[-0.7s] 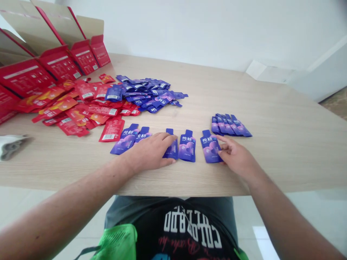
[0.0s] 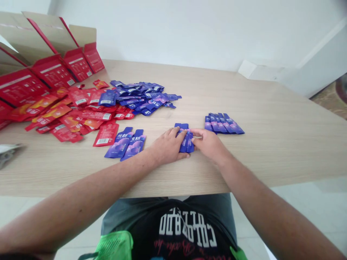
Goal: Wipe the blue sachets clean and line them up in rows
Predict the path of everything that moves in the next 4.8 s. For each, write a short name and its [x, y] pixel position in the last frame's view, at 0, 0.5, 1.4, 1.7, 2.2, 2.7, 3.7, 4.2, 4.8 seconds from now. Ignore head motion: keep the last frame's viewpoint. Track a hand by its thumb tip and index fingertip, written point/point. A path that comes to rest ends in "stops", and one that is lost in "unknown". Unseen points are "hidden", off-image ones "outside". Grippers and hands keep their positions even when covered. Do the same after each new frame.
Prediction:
blue sachet: [190, 142] [205, 124] hidden hidden hidden hidden hidden hidden hidden
blue sachet: [178, 134] [188, 119] [191, 116] [194, 114] [195, 120] [193, 116] [187, 122] stops
blue sachet: [184, 140] [195, 124] [198, 121] [200, 118] [199, 122] [198, 121] [194, 121] stops
blue sachet: [119, 144] [119, 144] [119, 144] [119, 144] [119, 144] [119, 144] [119, 144] [120, 140] [137, 143]
blue sachet: [134, 146] [134, 146] [134, 146] [134, 146] [134, 146] [134, 146] [134, 146] [134, 146] [150, 146]
row of overlapping blue sachets: [223, 124] [223, 124] [216, 124] [213, 122] stops
left hand: [188, 156]/[186, 131] [198, 135]/[198, 121] [205, 134]/[203, 122] [211, 133]/[205, 115] [201, 133]/[201, 116] [203, 131]/[201, 116] [119, 143]/[119, 133] [130, 153]/[131, 146] [142, 158]/[142, 147]
right hand: [193, 139]/[187, 129] [210, 124]/[207, 115] [228, 123]/[227, 115] [223, 124]/[221, 117] [221, 125]/[221, 117] [221, 125]/[222, 116] [241, 118]/[238, 110] [188, 151]/[182, 142] [152, 146]/[143, 142]

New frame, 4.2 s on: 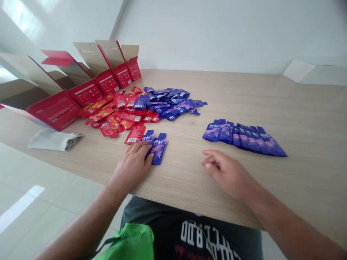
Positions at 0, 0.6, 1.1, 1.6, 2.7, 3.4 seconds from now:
blue sachet: [146, 141] [159, 145] [176, 126] [205, 128] [206, 126] [203, 127]
blue sachet: [158, 149] [171, 151] [293, 136] [278, 142] [284, 142] [286, 144]
left hand: [153, 155]/[154, 148] [163, 161]/[164, 151] [174, 140]/[179, 132] [208, 134]/[207, 126] [210, 137]/[210, 126] [189, 121]/[188, 118]
right hand: [210, 163]/[205, 152] [173, 152]/[166, 147] [298, 137]/[291, 128] [283, 138]/[276, 132] [286, 140]/[279, 134] [316, 137]/[309, 128]

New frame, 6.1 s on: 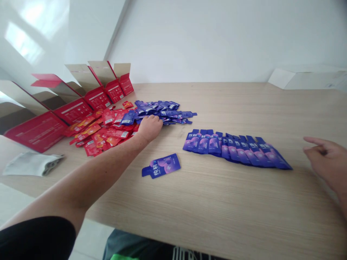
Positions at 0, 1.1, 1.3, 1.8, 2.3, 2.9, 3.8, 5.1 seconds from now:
blue sachet: hidden [224, 184] [223, 178] [270, 172] [272, 184] [276, 204] [286, 150] [289, 154]
blue sachet: hidden [229, 207] [220, 207] [204, 194] [201, 185] stops
left hand: [159, 125]/[159, 126] [215, 195]/[211, 194] [209, 196]/[207, 196] [191, 191]/[193, 192] [220, 203]/[227, 192] [270, 223]/[259, 218] [196, 208]/[194, 204] [209, 215]/[217, 210]
right hand: [307, 151]/[301, 138] [239, 197]/[232, 182] [242, 191]/[237, 174] [284, 182]/[280, 177] unknown

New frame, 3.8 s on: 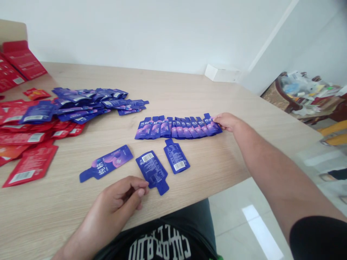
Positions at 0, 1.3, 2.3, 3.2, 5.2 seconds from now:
blue sachet: [176, 157] [172, 160] [233, 120] [219, 126] hidden
blue sachet: [152, 170] [152, 170] [152, 170] [152, 170] [223, 125]
left hand: [146, 188]/[146, 187] [159, 189]/[166, 182] [155, 192]/[161, 186] [155, 192]/[162, 184] [136, 194]/[142, 184]
right hand: [210, 119]/[213, 122] [174, 176]/[173, 158] [234, 120]/[232, 123] [224, 124]/[222, 124] [224, 122]/[224, 124]

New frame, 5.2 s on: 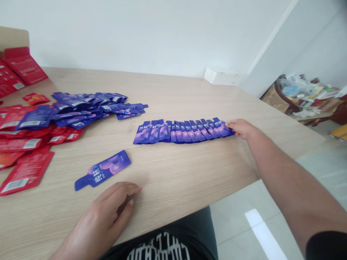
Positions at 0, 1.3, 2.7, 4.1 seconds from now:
blue sachet: [106, 169] [109, 170] [172, 166] [226, 128]
left hand: [133, 204]/[139, 192] [97, 175]/[97, 161] [143, 165]/[146, 152] [150, 145]/[148, 127]
right hand: [224, 125]/[224, 127] [223, 146]/[221, 141] [182, 165]/[182, 168] [228, 126]/[223, 120]

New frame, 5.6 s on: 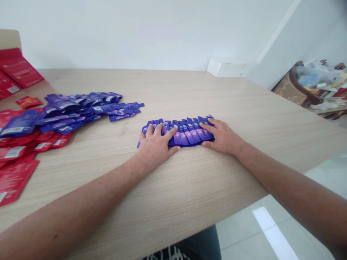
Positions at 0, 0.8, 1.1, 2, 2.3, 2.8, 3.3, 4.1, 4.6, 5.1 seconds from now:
row of overlapping blue sachets: [180, 134] [176, 120] [175, 114] [173, 102] [172, 101] stops
left hand: [180, 148]/[176, 127] [177, 129]/[174, 113] [176, 122]/[173, 107] [172, 108]/[170, 96] [172, 106]/[169, 94] [180, 109]/[176, 92] [180, 104]/[177, 96] [143, 136]/[145, 126] [109, 155]/[113, 149] [112, 157]/[115, 151]
right hand: [203, 144]/[201, 124] [190, 128]/[190, 112] [188, 122]/[188, 108] [181, 108]/[181, 97] [180, 106]/[181, 95] [182, 106]/[183, 93] [183, 104]/[184, 94] [190, 104]/[189, 98] [143, 125]/[138, 119] [104, 114]/[106, 101]

